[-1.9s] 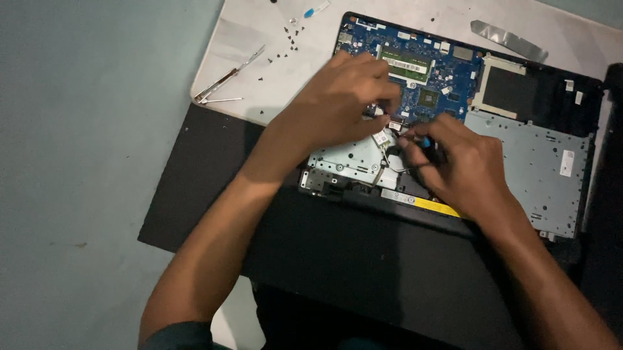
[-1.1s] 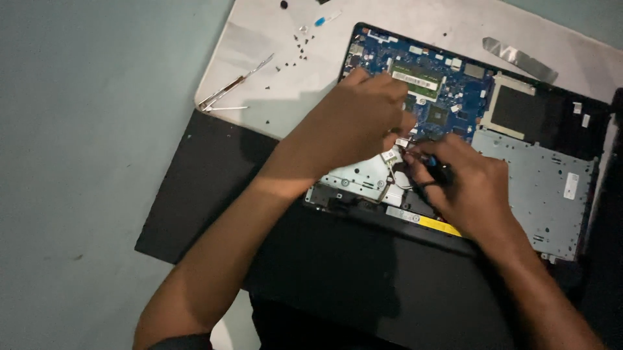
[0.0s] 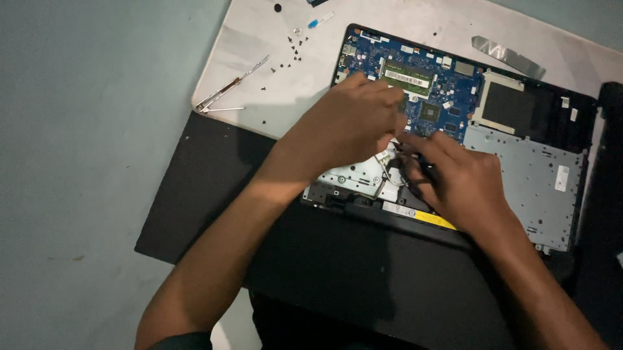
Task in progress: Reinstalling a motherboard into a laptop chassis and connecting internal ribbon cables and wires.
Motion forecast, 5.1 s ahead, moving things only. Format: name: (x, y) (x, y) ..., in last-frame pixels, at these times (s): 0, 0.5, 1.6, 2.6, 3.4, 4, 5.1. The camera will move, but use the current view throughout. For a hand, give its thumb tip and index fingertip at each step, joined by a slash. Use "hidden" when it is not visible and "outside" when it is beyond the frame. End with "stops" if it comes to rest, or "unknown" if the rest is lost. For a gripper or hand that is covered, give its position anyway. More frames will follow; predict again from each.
black screwdriver with blue collar: (423, 165) (420, 164) (439, 158) (429, 156) stops
left hand: (387, 133)/(392, 128) (385, 131)/(388, 135) (387, 143)/(389, 137) (388, 137)/(390, 137) (390, 142)/(387, 136) (393, 137)/(396, 126) (396, 140)/(386, 143)
right hand: (415, 168)/(405, 139) (416, 172)/(402, 133) (419, 162)/(411, 139) (404, 156)/(408, 144) (412, 160)/(413, 145) (413, 155)/(414, 143) (413, 153)/(411, 142)

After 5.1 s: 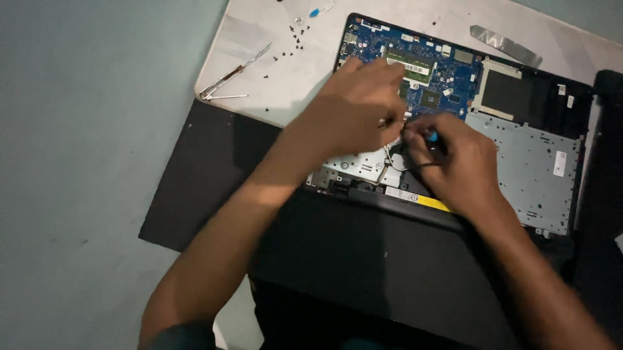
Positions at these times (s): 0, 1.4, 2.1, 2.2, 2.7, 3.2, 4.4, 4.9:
black screwdriver with blue collar: (434, 140) (473, 116) (511, 110) (512, 136) (513, 144) (499, 159) (489, 157) (491, 164)
black display cable with flat connector: (424, 165) (424, 165) (424, 165) (424, 165) (424, 165) (438, 153) stops
left hand: (397, 125)/(387, 129) (400, 132)/(403, 132) (412, 143)/(418, 133) (411, 142)/(413, 136) (429, 149)/(442, 143) (434, 142)/(430, 139) (424, 139)/(429, 131) (422, 137)/(430, 130)
right hand: (414, 138)/(412, 127) (453, 110)/(454, 99) (474, 119)/(466, 105) (473, 150)/(455, 133) (477, 146)/(471, 137) (455, 151)/(459, 137) (456, 155)/(460, 143) (450, 162)/(462, 149)

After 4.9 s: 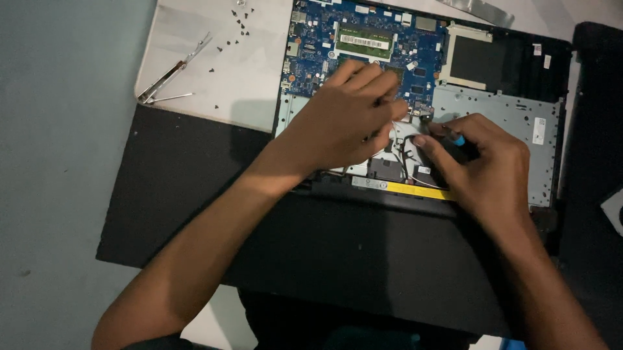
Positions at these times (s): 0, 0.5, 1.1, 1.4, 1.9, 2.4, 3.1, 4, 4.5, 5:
black screwdriver with blue collar: (460, 142) (463, 141) (463, 137) (458, 135) (459, 133) (455, 132) (451, 134) (459, 126) stops
black display cable with flat connector: (412, 136) (411, 136) (412, 138) (414, 139) (413, 138) (415, 136) (424, 134) (427, 136) (435, 136) (437, 135)
left hand: (387, 120)/(392, 112) (387, 119)/(391, 112) (386, 120)/(391, 113) (387, 121)/(393, 113) (385, 120)/(390, 115) (394, 144)/(417, 123) (398, 153)/(417, 117) (410, 118)/(416, 106) (418, 110)/(414, 101) (420, 114)/(420, 101)
right hand: (418, 144)/(430, 129) (419, 145)/(428, 133) (427, 139)/(430, 123) (426, 135)/(427, 129) (432, 129)/(433, 130) (430, 128)/(432, 122) (426, 132)/(432, 122) (435, 120)/(436, 107) stops

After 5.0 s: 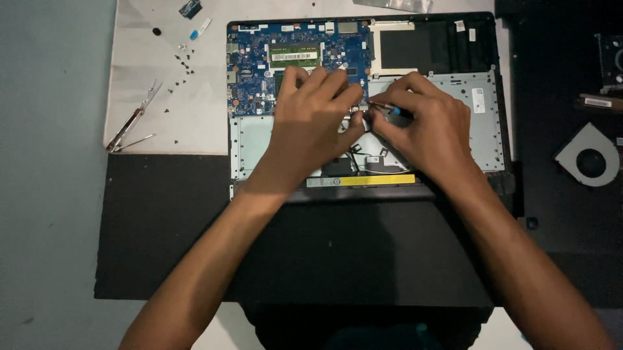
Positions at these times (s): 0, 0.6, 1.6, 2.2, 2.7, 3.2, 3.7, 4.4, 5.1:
black screwdriver with blue collar: (397, 112) (397, 112) (398, 113) (389, 145) (385, 126) (390, 113) stops
black display cable with flat connector: (368, 126) (367, 124) (369, 125) (355, 133) stops
left hand: (358, 109)/(353, 98) (356, 104)/(354, 99) (353, 105)/(356, 94) (341, 121)/(340, 118) (346, 111)/(345, 107) (342, 112)/(344, 105) (354, 112)/(353, 103) (351, 109)/(350, 105) (350, 111)/(349, 107)
right hand: (372, 111)/(372, 101) (374, 112)/(372, 103) (375, 113)/(368, 102) (365, 141)/(354, 124) (362, 125)/(361, 121) (361, 119)/(370, 121) (363, 117)/(372, 122) (364, 118)/(373, 124) (364, 117)/(380, 121)

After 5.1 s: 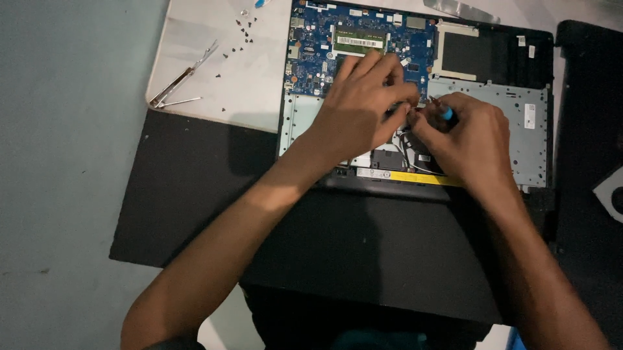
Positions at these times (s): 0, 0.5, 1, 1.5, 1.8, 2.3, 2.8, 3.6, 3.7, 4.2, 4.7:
black screwdriver with blue collar: (448, 116) (437, 130) (444, 129) (460, 129) (445, 144) hidden hidden (439, 140) (442, 138) (447, 124) (443, 132)
black display cable with flat connector: (408, 128) (411, 131) (412, 130) (422, 126) (414, 129) (409, 128) (410, 129) stops
left hand: (409, 107)/(409, 102) (400, 122)/(408, 107) (413, 111)/(408, 106) (410, 110)/(409, 99) (411, 111)/(409, 102) (411, 111)/(406, 108) (411, 109)/(409, 104) (357, 67)/(379, 69) (365, 77)/(381, 81) (368, 89)/(382, 93) (371, 89)/(381, 92)
right hand: (416, 116)/(429, 122) (418, 126)/(424, 117) (424, 125)/(424, 111) (443, 120)/(440, 103) (418, 137)/(419, 110) (413, 130)/(414, 117) (412, 125)/(415, 127) (412, 129)/(414, 127) (413, 128)/(418, 125) (416, 118)/(421, 113) (415, 128)/(416, 121)

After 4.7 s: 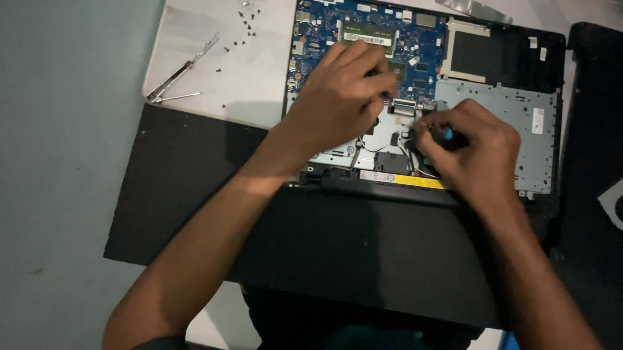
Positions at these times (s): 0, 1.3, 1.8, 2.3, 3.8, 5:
black display cable with flat connector: (413, 134) (413, 133) (425, 129) (430, 128) stops
left hand: (377, 88)/(388, 92) (401, 118)/(416, 108) (417, 112)/(423, 101) (416, 113)/(422, 108) (423, 108)/(417, 106) (425, 111)/(425, 100)
right hand: (422, 130)/(422, 123) (426, 131)/(433, 120) (442, 130)/(438, 113) (457, 145)/(455, 107) (436, 152)/(442, 106) (444, 142)/(447, 112)

